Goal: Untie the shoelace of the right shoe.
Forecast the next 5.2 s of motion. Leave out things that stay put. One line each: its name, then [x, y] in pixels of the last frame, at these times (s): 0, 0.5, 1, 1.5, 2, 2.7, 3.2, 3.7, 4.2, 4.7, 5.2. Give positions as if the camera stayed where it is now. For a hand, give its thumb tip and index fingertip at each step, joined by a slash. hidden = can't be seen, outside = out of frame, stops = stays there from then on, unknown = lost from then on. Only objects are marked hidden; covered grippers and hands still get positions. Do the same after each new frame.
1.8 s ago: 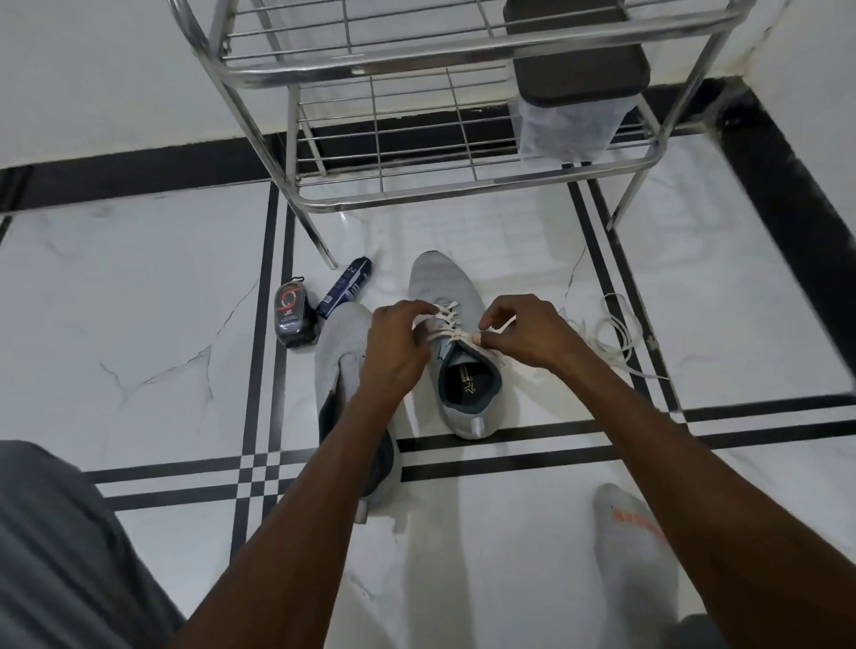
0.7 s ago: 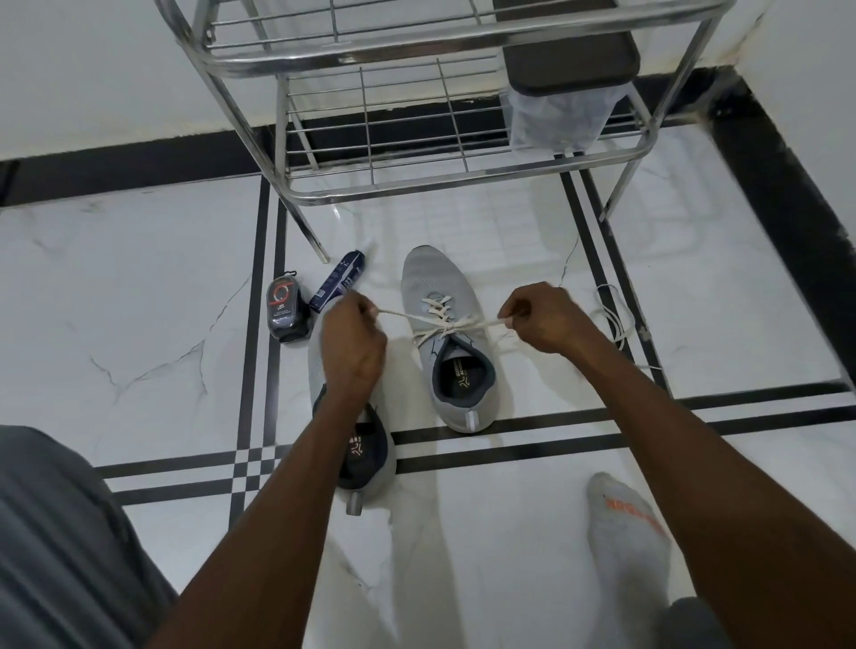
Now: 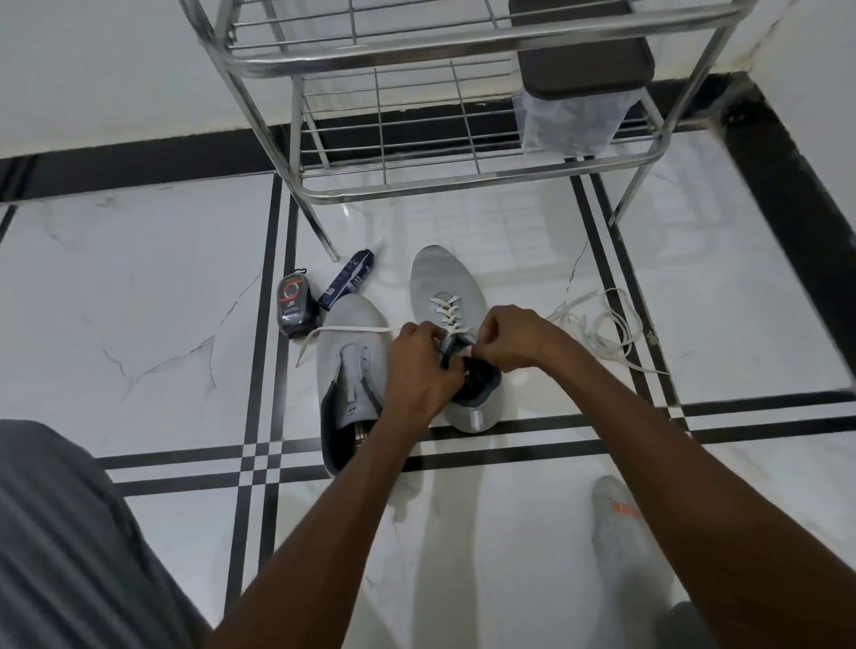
left hand: [459, 354]/[446, 341] [423, 346]/[431, 333] [411, 300]/[416, 313] [385, 309]/[330, 291] [410, 340]/[402, 318] [404, 314]/[391, 302] [335, 307]/[325, 302] [432, 332]/[434, 332] stops
right hand: [466, 353]/[487, 350] [486, 337]/[478, 337] [475, 292]/[482, 303] [488, 307]/[529, 293] [482, 343]/[491, 329] [481, 331]/[483, 336] [477, 329]/[483, 333] [455, 339]/[451, 334] [464, 307]/[469, 303] [450, 326]/[448, 310] [510, 286]/[519, 268]

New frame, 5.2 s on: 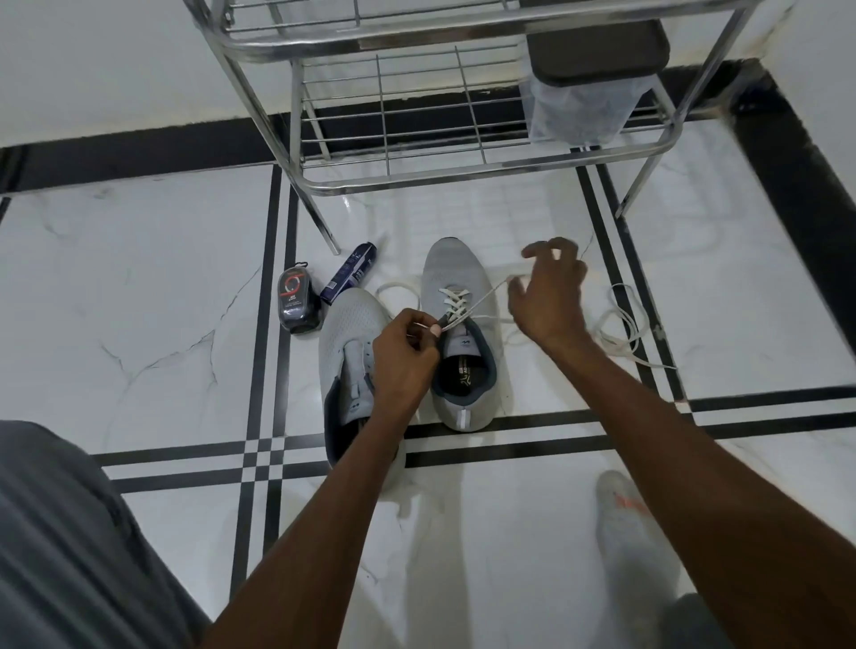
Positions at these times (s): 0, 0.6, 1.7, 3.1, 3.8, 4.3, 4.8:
left hand: [430, 331]/[433, 328] [434, 326]/[433, 322] [401, 296]/[396, 288] [438, 321]/[435, 328] [424, 321]/[426, 332] [425, 320]/[425, 329] [448, 328]/[438, 331]
right hand: [514, 280]/[523, 262] [481, 302]/[513, 274] [487, 318]/[487, 328] [456, 327]/[452, 319] [484, 283]/[478, 284] [470, 297]/[467, 299] [457, 319]/[474, 314]

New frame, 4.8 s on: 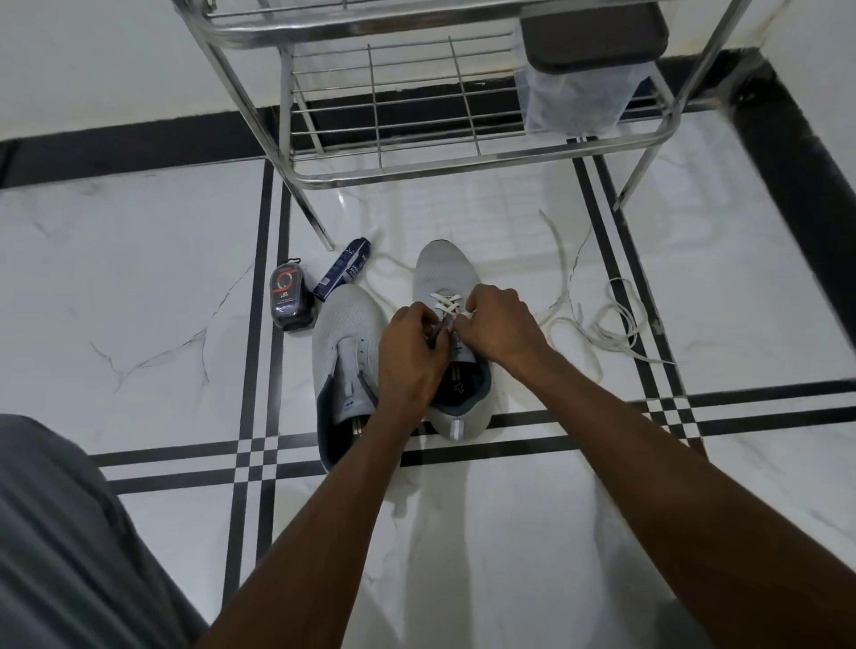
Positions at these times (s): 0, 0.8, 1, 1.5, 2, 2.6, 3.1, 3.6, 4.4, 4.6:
grey sneaker: [455, 344] [463, 349] [463, 345] [457, 346] [455, 348] [452, 353] [447, 354] [450, 355] [447, 356] [453, 364]
white shoelace: [449, 305] [465, 309] [457, 305] [447, 307] [443, 310] [437, 314] [426, 317] [429, 315] [446, 316] [454, 323]
left hand: [447, 325]/[436, 328] [448, 313]/[445, 310] [397, 284]/[386, 274] [347, 282]/[336, 279] [372, 278]/[368, 274] [427, 321]/[426, 321] [421, 322]/[419, 326] [421, 320]/[420, 324] [411, 334]/[418, 319] [439, 332]/[436, 319]
right hand: [456, 316]/[473, 310] [476, 323]/[481, 323] [489, 321]/[486, 323] [477, 324]/[479, 321] [472, 322]/[475, 322] [449, 311]/[454, 311] [435, 324]/[437, 315] [438, 330]/[436, 318] [474, 333]/[473, 340] [457, 334]/[473, 346]

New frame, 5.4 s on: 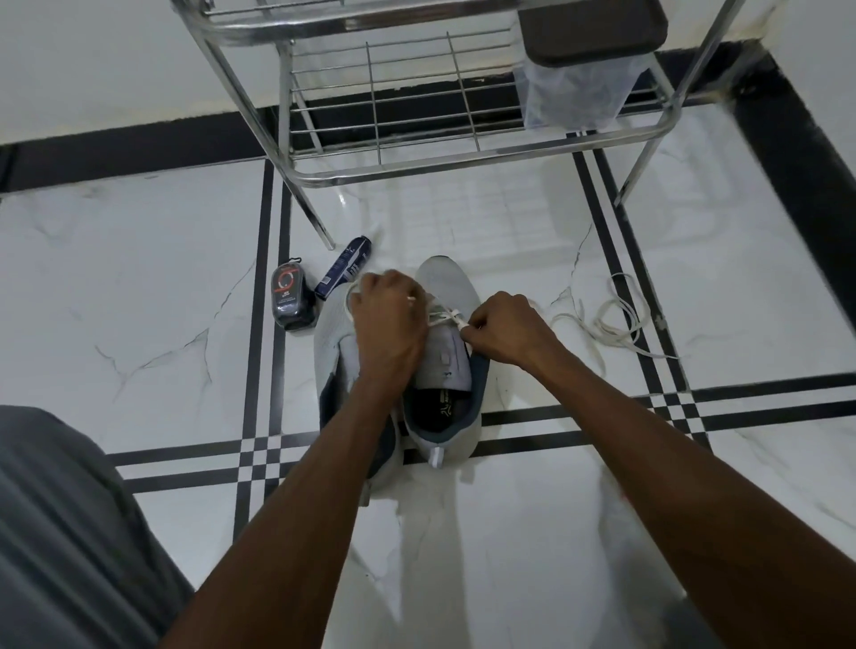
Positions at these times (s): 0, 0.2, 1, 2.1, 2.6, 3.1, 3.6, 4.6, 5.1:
white shoelace: [445, 317] [433, 314] [437, 312] [442, 312] [442, 316] [436, 322] [438, 314] [423, 319] [423, 321]
left hand: [415, 290]/[415, 295] [357, 276]/[340, 261] [429, 307]/[406, 297] [417, 326]/[414, 325] [418, 331]/[417, 331] [433, 328]/[424, 331] [419, 332]/[426, 330] stops
right hand: [464, 329]/[483, 350] [470, 330]/[493, 347] [461, 328]/[473, 325] [534, 252]/[535, 238] [472, 283]/[475, 280] [444, 320]/[448, 318] [475, 294]/[476, 279] [446, 321]/[443, 318] [436, 322]/[444, 323]

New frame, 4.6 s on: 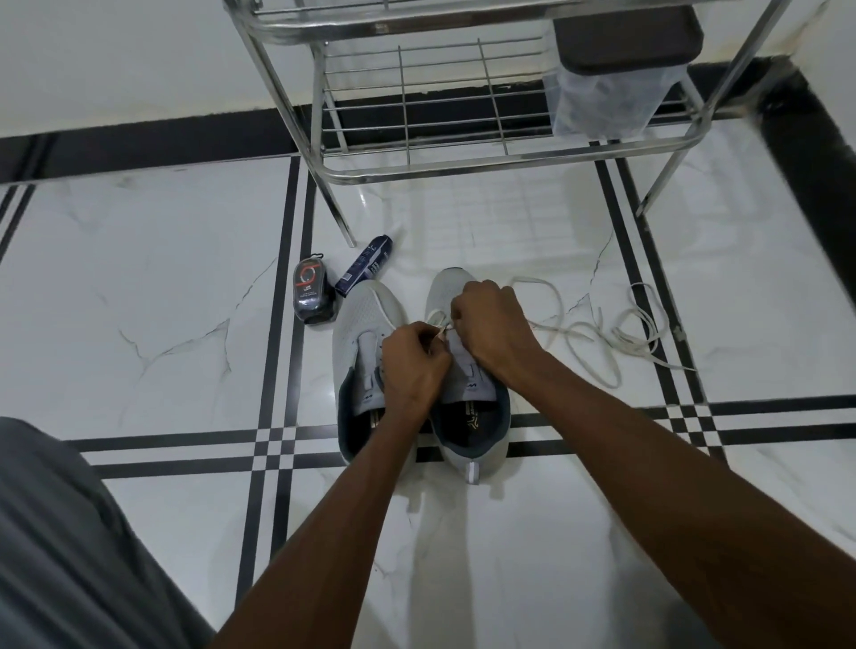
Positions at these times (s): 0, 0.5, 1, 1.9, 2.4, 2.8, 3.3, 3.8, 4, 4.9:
white shoelace: [443, 321] [443, 323] [449, 328] [476, 316] [468, 330] [463, 324] [497, 330] [487, 321] [484, 325] [449, 302]
left hand: [440, 335]/[445, 337] [439, 340]/[443, 337] [442, 338]/[447, 336] [443, 335]/[448, 339] [452, 341]/[451, 332] [451, 338]/[447, 325] [452, 341]/[447, 325] [463, 333]/[473, 330] [443, 305]/[451, 305] [350, 275]/[337, 269]
right hand: [465, 324]/[462, 321] [456, 325]/[463, 325] [456, 328]/[457, 320] [517, 272]/[512, 274] [470, 318]/[476, 320] [482, 311]/[483, 312] [486, 286]/[484, 290] [480, 353]/[493, 354] [492, 348]/[497, 354] [494, 343]/[507, 357]

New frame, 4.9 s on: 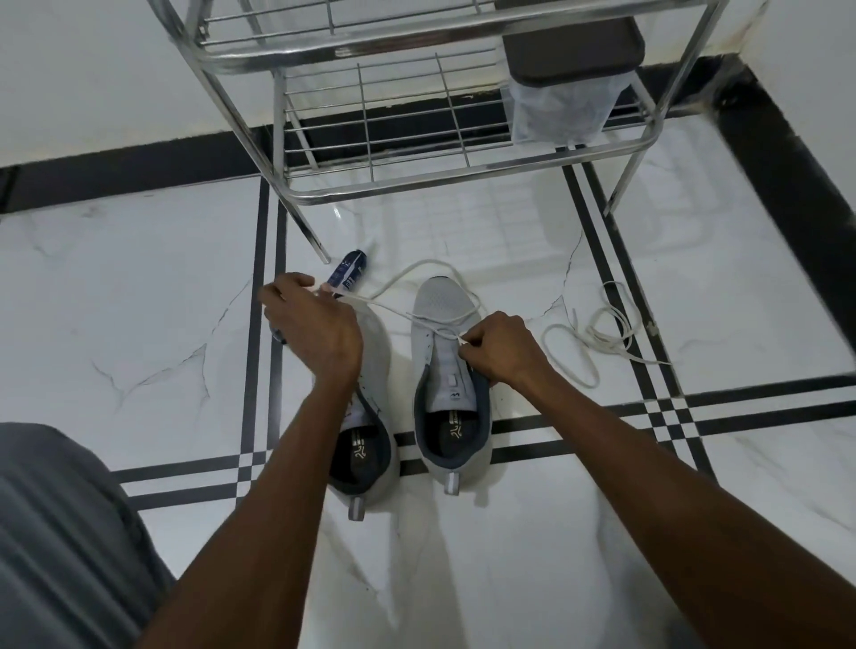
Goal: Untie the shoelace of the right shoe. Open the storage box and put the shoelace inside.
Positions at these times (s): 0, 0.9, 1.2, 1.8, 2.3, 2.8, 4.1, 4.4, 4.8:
white shoelace: [421, 310] [426, 292] [418, 292] [424, 299] [430, 280] [449, 254] [591, 317] [605, 317] [629, 319]
left hand: [319, 291]/[305, 285] [433, 326]/[424, 313] [397, 320]/[397, 312] [430, 324]/[422, 323] [450, 282]/[442, 287] [319, 148]/[331, 161] [559, 291]/[545, 310] [577, 303]/[603, 319] [556, 230]/[573, 242]
right hand: [469, 349]/[481, 362] [453, 338]/[462, 357] [465, 349]/[478, 367] [457, 348]/[460, 360] [436, 329]/[433, 278] [470, 281]/[463, 290] [623, 327]/[614, 312] [616, 340]/[605, 328] [636, 235]/[618, 230]

